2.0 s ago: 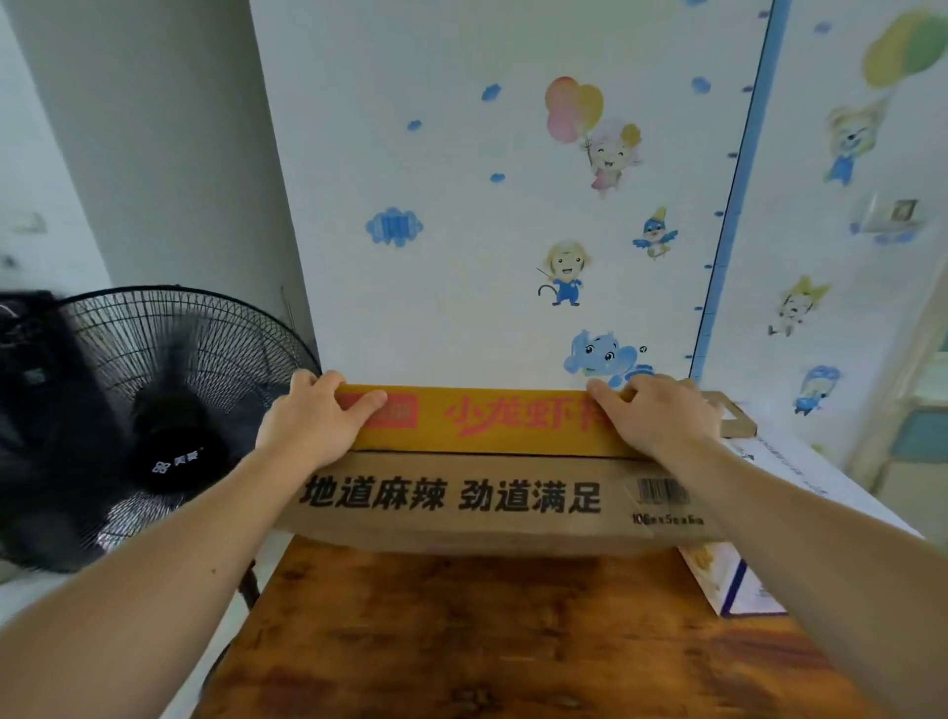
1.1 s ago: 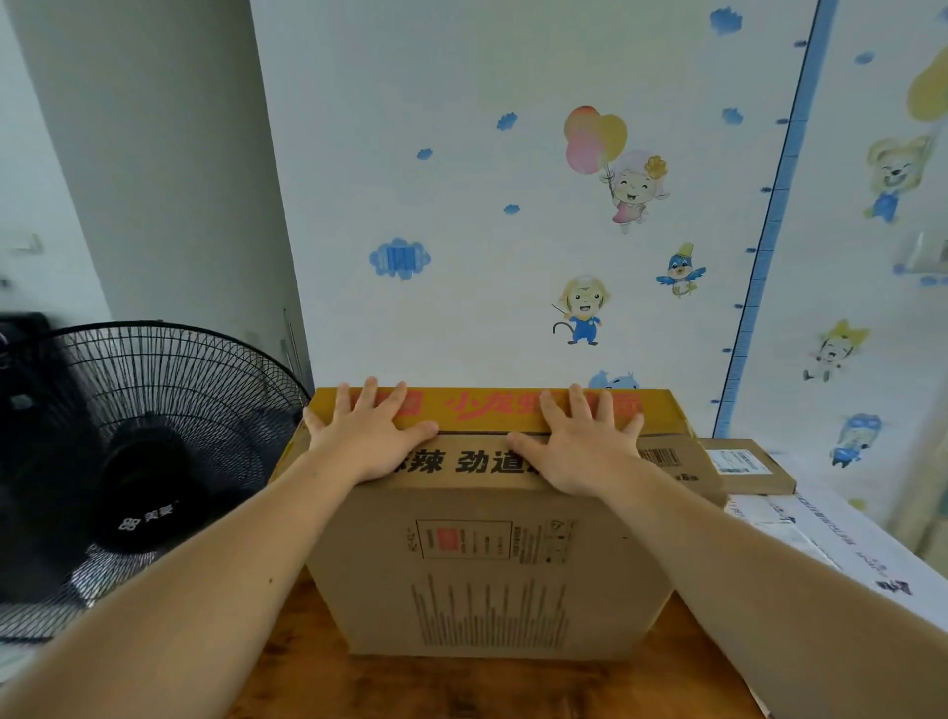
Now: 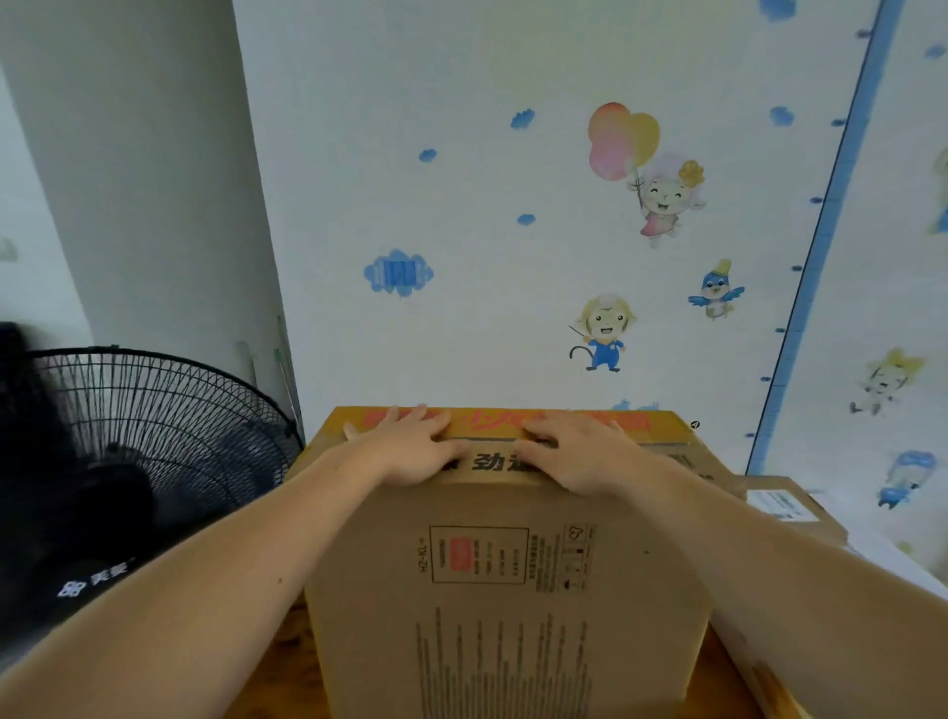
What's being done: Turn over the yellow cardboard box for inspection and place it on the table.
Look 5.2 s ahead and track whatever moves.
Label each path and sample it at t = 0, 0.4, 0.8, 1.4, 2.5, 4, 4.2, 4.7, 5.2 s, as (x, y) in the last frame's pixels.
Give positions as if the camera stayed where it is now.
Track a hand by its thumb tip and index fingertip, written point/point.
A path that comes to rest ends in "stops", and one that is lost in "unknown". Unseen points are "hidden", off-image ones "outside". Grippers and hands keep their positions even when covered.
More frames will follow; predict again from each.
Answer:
yellow cardboard box: (507, 556) (510, 553) (512, 561) (513, 567) (510, 575) (503, 639) (501, 637) (496, 631) (498, 626)
left hand: (469, 437)/(450, 407) (475, 448)/(468, 420) (436, 445)/(413, 408) (438, 443)/(417, 409) (400, 473)/(359, 428) (387, 501)/(321, 431) (391, 527)/(324, 459) (395, 579)/(331, 508) (410, 616)/(349, 539)
right hand: (512, 438)/(520, 421) (501, 449)/(499, 431) (544, 441)/(552, 414) (561, 446)/(565, 416) (606, 476)/(638, 438) (613, 490)/(661, 430) (605, 505)/(655, 437) (587, 596)/(634, 516) (584, 609)/(621, 534)

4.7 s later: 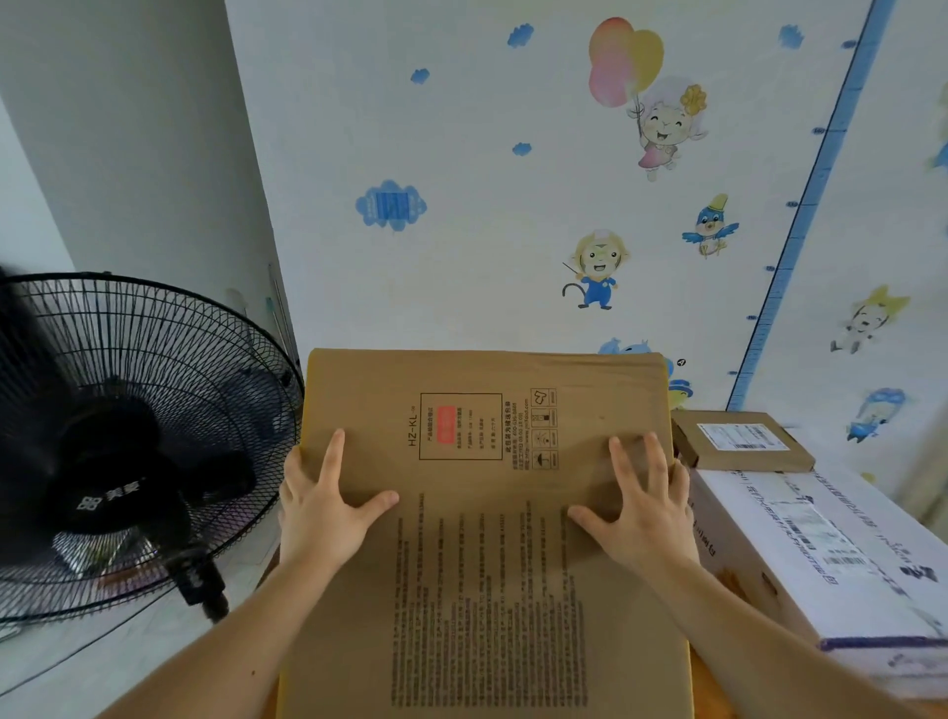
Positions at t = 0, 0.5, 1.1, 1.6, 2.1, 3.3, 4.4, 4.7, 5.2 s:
yellow cardboard box: (486, 534) (488, 531) (488, 542) (486, 595) (488, 589) (488, 591) (484, 602) stops
left hand: (393, 490)/(331, 428) (407, 523)/(349, 457) (412, 514)/(363, 464) (415, 556)/(370, 515) (458, 529)/(426, 487) (469, 534)/(441, 493) (460, 610)/(429, 552) (456, 630)/(427, 568) (430, 667)/(405, 598)
right hand: (569, 504)/(616, 436) (566, 517)/(603, 454) (554, 509)/(583, 464) (552, 552)/(579, 516) (498, 520)/(525, 486) (488, 524)/(509, 489) (492, 613)/(512, 559) (496, 632)/(510, 580) (512, 669)/(526, 608)

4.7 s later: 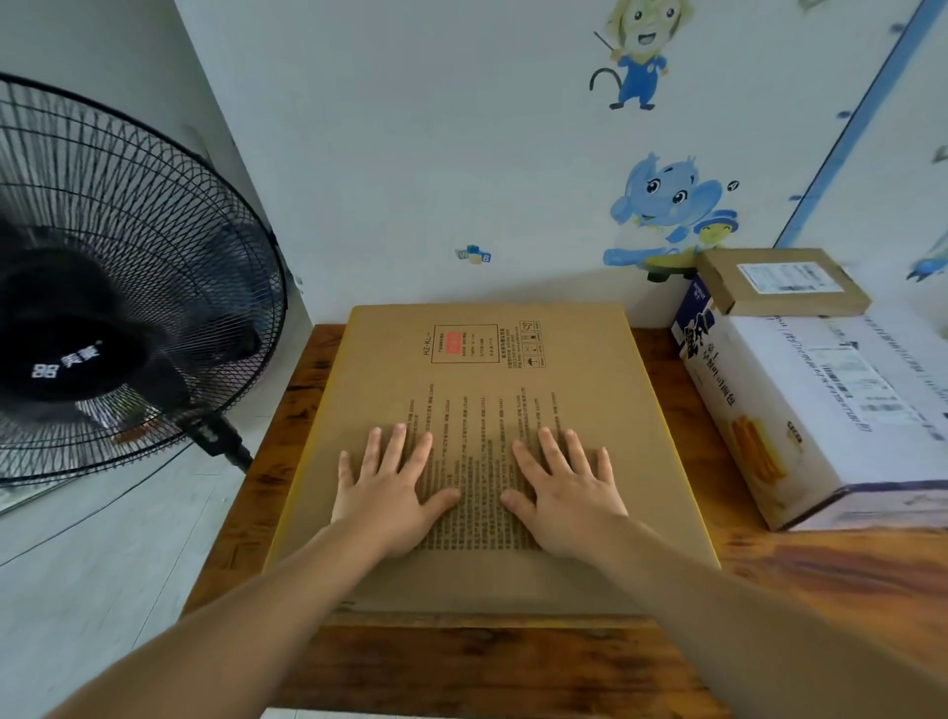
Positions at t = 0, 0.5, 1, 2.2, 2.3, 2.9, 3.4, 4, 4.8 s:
yellow cardboard box: (489, 463) (491, 462) (488, 465) (488, 454) (485, 453) (501, 375) (494, 334) (489, 294) (484, 323)
left hand: (459, 484)/(427, 426) (433, 518)/(405, 454) (380, 543)/(343, 476) (359, 505)/(323, 421) (354, 481)/(321, 402) (341, 289)/(322, 291) (326, 238)/(287, 287) (333, 171)/(292, 166) (365, 159)/(317, 133)
right hand: (501, 486)/(516, 434) (518, 520)/(532, 461) (586, 547)/(608, 486) (606, 475)/(635, 418) (615, 446)/(640, 394) (639, 245)/(671, 289) (628, 199)/(679, 263) (609, 144)/(643, 153) (581, 132)/(609, 136)

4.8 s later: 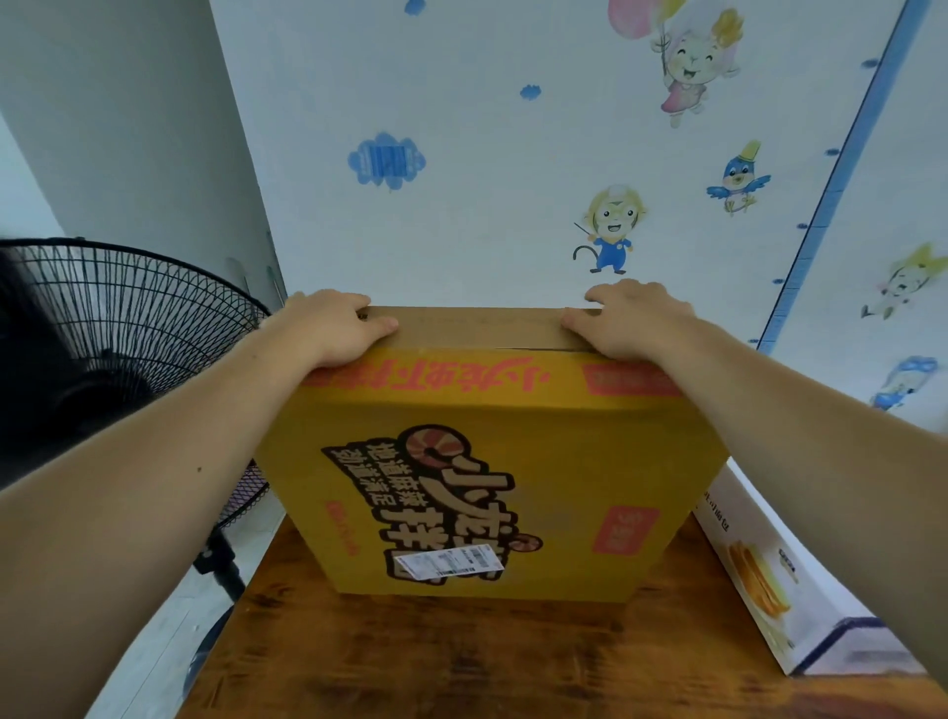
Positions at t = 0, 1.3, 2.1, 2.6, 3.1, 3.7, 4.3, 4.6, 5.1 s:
yellow cardboard box: (489, 449) (486, 446) (483, 451) (480, 454) (486, 461) (482, 470) (467, 490) (463, 491) (486, 487)
left hand: (400, 320)/(363, 296) (430, 334)/(404, 304) (426, 333)/(396, 306) (418, 338)/(390, 312) (434, 349)/(399, 323) (442, 368)/(408, 332) (449, 387)/(420, 352) (429, 372)/(430, 356) (497, 417)/(466, 359)
right hand: (565, 306)/(587, 304) (532, 338)/(545, 311) (518, 347)/(528, 321) (522, 348)/(530, 319) (561, 333)/(560, 313) (538, 344)/(535, 322) (430, 397)/(449, 358) (371, 494)/(418, 366) (534, 443)/(548, 362)

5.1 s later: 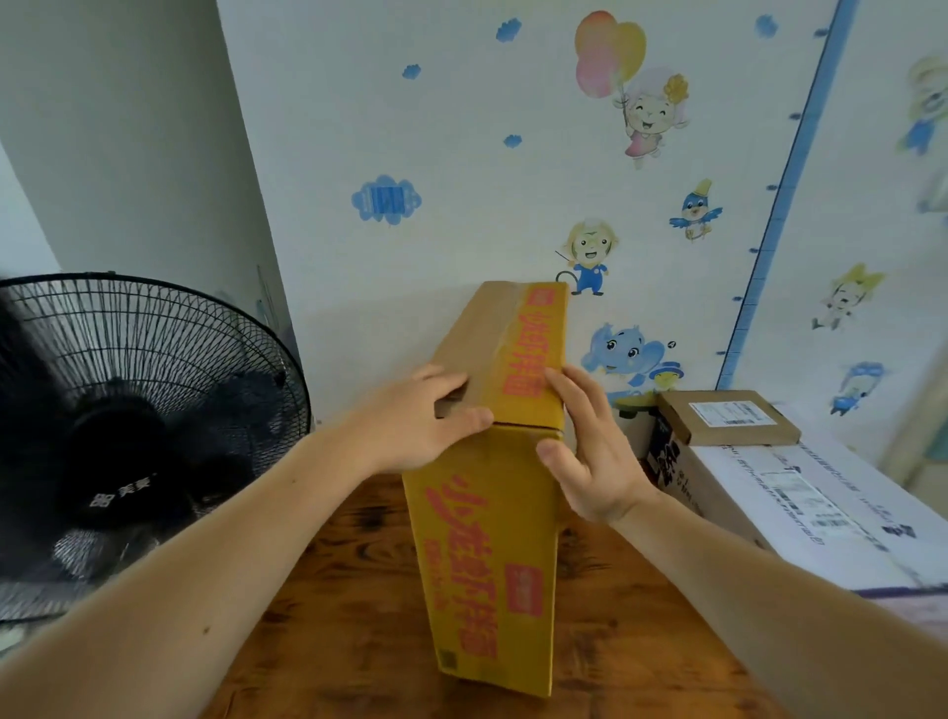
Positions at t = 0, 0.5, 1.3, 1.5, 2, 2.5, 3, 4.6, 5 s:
yellow cardboard box: (492, 474) (496, 494) (505, 458) (507, 441) (502, 428) (516, 426) (499, 431) (508, 422) (504, 419)
left hand: (500, 411)/(468, 367) (497, 397)/(465, 343) (485, 240)/(459, 201) (478, 213)/(453, 172) (480, 268)/(432, 197) (493, 274)/(438, 223) (481, 261)/(447, 226) (482, 305)/(474, 301) (479, 301)/(476, 294)
right hand: (532, 431)/(539, 367) (556, 373)/(541, 326) (570, 242)/(586, 201) (551, 213)/(588, 177) (506, 268)/(556, 201) (505, 259)/(550, 204) (492, 270)/(538, 225) (500, 316)/(510, 315) (504, 299)/(505, 300)

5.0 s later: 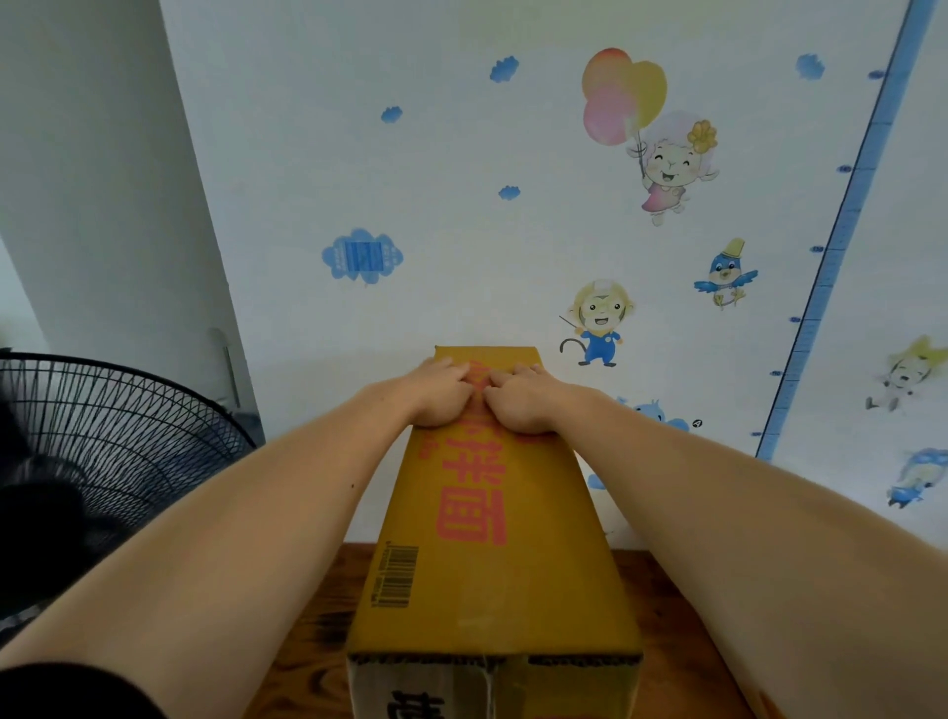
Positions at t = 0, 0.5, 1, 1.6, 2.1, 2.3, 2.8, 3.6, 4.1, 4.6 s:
yellow cardboard box: (493, 537) (501, 541) (501, 573) (496, 606) (500, 626) (500, 633) (492, 673) (492, 682) (485, 707) (472, 700)
left hand: (464, 384)/(462, 370) (471, 386)/(470, 378) (471, 419)/(472, 397) (468, 443)/(467, 411) (452, 490)/(457, 477) (456, 486)/(465, 471) (456, 559)/(463, 499) (467, 579)/(445, 488) (458, 660)/(455, 536) (429, 356)/(442, 357)
right hand: (495, 383)/(498, 379) (485, 391)/(498, 375) (488, 410)/(497, 423) (500, 448)/(498, 457) (490, 487)/(494, 445) (487, 490)/(496, 452) (466, 590)/(471, 518) (457, 588)/(473, 501) (463, 675)/(471, 521) (466, 371)/(504, 325)

